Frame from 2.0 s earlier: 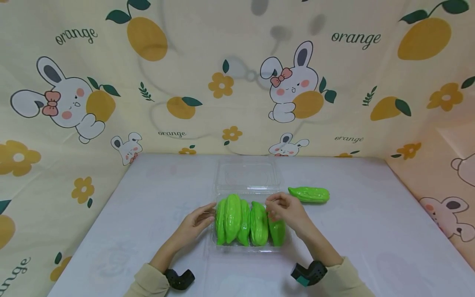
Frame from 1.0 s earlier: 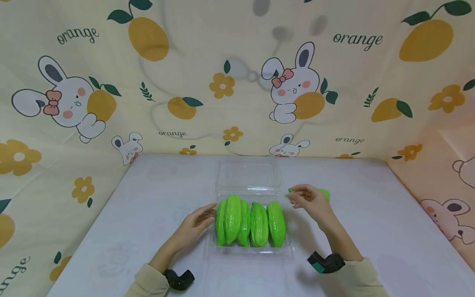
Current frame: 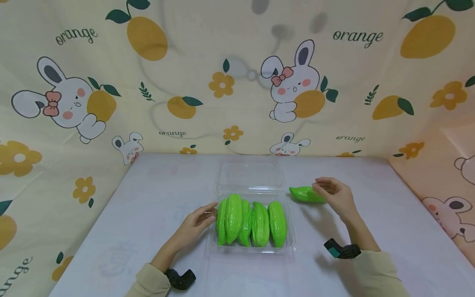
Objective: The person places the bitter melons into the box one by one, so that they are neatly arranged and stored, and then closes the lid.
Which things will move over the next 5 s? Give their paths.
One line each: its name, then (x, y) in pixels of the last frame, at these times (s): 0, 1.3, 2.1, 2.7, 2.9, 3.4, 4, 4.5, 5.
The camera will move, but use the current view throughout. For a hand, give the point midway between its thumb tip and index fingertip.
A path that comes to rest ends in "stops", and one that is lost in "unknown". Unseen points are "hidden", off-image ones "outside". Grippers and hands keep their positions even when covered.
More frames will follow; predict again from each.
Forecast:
green bitter melon: (310, 195) (310, 194) (311, 194) (311, 193) (311, 191) (312, 187) (311, 185) (308, 187) (304, 191)
right hand: (318, 183) (324, 190) (319, 195) (320, 194) (321, 192) (324, 187) (326, 185) (324, 184) (319, 183)

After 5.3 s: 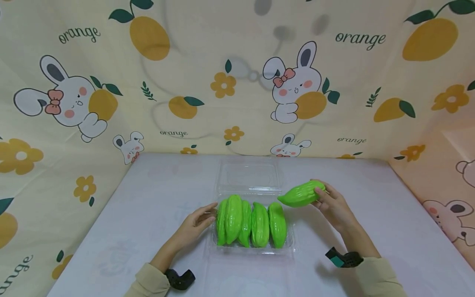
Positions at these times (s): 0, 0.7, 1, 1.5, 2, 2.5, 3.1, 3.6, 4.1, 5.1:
green bitter melon: (302, 194) (297, 197) (293, 199) (287, 203) (280, 207) (274, 211) (268, 213) (262, 216) (260, 217) (257, 218)
right hand: (317, 185) (311, 187) (308, 188) (298, 190) (291, 191) (284, 193) (276, 195) (270, 197) (267, 198) (260, 199)

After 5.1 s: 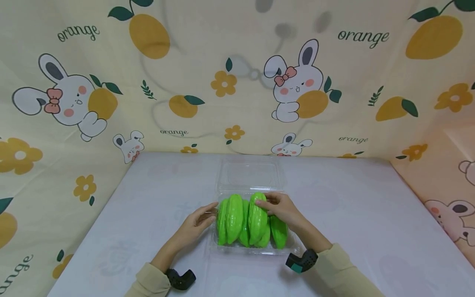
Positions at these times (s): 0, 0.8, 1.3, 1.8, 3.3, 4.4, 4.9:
left hand: (221, 210) (221, 210) (224, 210) (227, 210) (227, 179) stops
right hand: (261, 199) (261, 199) (271, 196) (294, 188) (296, 184) stops

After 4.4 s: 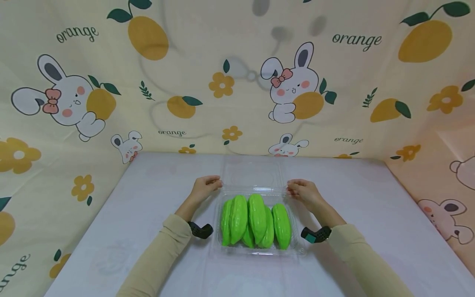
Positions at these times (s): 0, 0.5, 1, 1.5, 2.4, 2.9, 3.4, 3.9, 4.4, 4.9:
left hand: (225, 180) (225, 179) (225, 178) (224, 171) (224, 168) (224, 170) (225, 170) (224, 163) stops
right hand: (292, 183) (293, 183) (293, 183) (294, 184) (297, 180) (300, 172) (304, 166) (305, 166) (309, 164) (310, 166)

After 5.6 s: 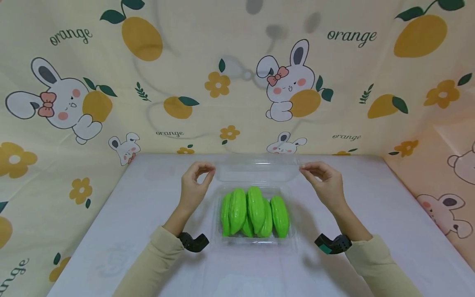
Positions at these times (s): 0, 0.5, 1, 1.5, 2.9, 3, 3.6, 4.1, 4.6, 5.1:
left hand: (218, 169) (218, 177) (219, 184) (219, 188) (221, 203) (221, 204) (220, 206) (220, 211) stops
right hand: (306, 169) (307, 178) (307, 183) (306, 189) (303, 203) (303, 203) (302, 207) (301, 210) stops

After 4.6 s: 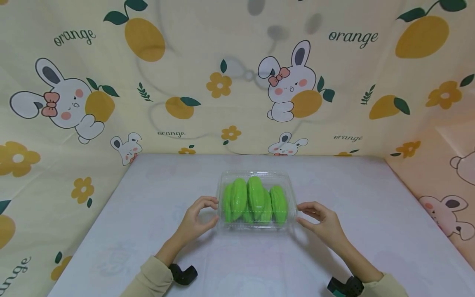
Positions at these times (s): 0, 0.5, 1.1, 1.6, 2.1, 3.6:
left hand: (221, 213) (223, 214) (221, 211) (225, 221) stops
right hand: (301, 213) (302, 214) (302, 216) (297, 224) stops

